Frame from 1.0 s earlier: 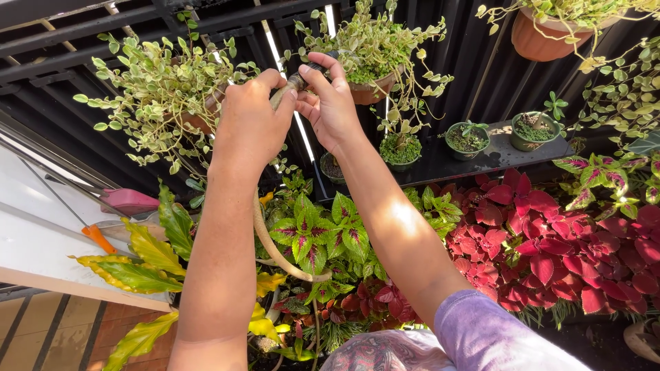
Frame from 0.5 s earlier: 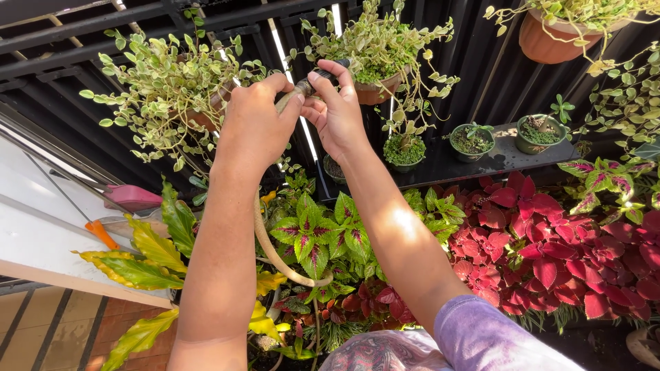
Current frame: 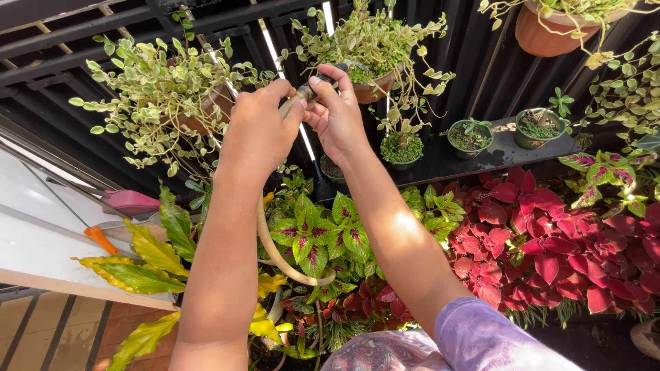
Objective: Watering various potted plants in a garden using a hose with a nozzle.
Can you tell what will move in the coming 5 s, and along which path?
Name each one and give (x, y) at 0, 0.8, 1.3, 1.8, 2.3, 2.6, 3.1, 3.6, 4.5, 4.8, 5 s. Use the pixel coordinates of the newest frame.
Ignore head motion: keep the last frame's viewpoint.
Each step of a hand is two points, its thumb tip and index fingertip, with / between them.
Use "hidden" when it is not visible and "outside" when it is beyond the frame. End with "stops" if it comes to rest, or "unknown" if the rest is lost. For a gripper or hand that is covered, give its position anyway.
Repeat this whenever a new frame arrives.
beige garden hose with black nozzle: (303, 93) (355, 116) (387, 120) (397, 117) (409, 109) (414, 110) (414, 115) (415, 115) (439, 113) (419, 122) (399, 129)
left hand: (298, 101)/(294, 97) (373, 129)/(360, 122) (417, 134)/(392, 127) (434, 129)/(405, 125) (449, 123)/(415, 115) (455, 126)/(418, 119) (451, 131)/(415, 121) (456, 130)/(416, 117) (475, 131)/(444, 119) (453, 139)/(423, 129) (428, 145)/(405, 134)
right hand: (313, 81)/(319, 70) (351, 100)/(346, 85) (375, 105)/(364, 89) (382, 102)/(368, 85) (395, 92)/(381, 77) (401, 94)/(385, 78) (403, 98)/(389, 81) (395, 96)/(380, 78) (423, 94)/(411, 75) (408, 104)/(399, 86) (388, 108)/(380, 93)

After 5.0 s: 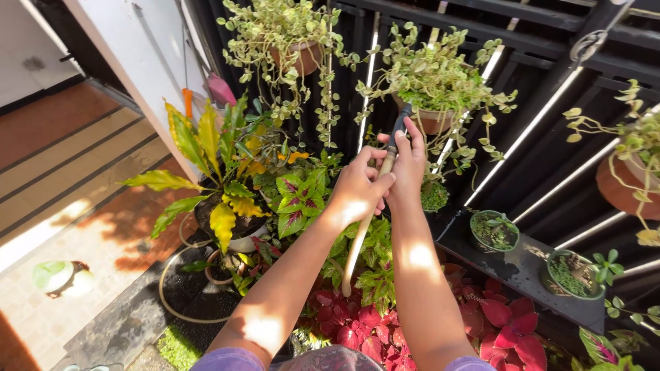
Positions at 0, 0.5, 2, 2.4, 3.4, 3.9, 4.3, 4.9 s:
beige garden hose with black nozzle: (391, 155) (334, 126) (263, 65) (262, 66) (267, 68) (272, 77) (275, 77) (259, 79)
left hand: (391, 176)/(388, 159) (335, 150)/(329, 132) (252, 100)/(254, 68) (248, 99)/(252, 68) (247, 100)/(254, 68) (253, 109)/(259, 78) (255, 109)/(261, 78) (239, 103)/(251, 79)
right hand: (399, 135)/(406, 121) (334, 106)/(336, 88) (269, 45)/(278, 34) (272, 49)/(279, 37) (280, 53)/(289, 40) (283, 60)/(291, 48) (287, 60)/(296, 47) (263, 49)/(284, 47)

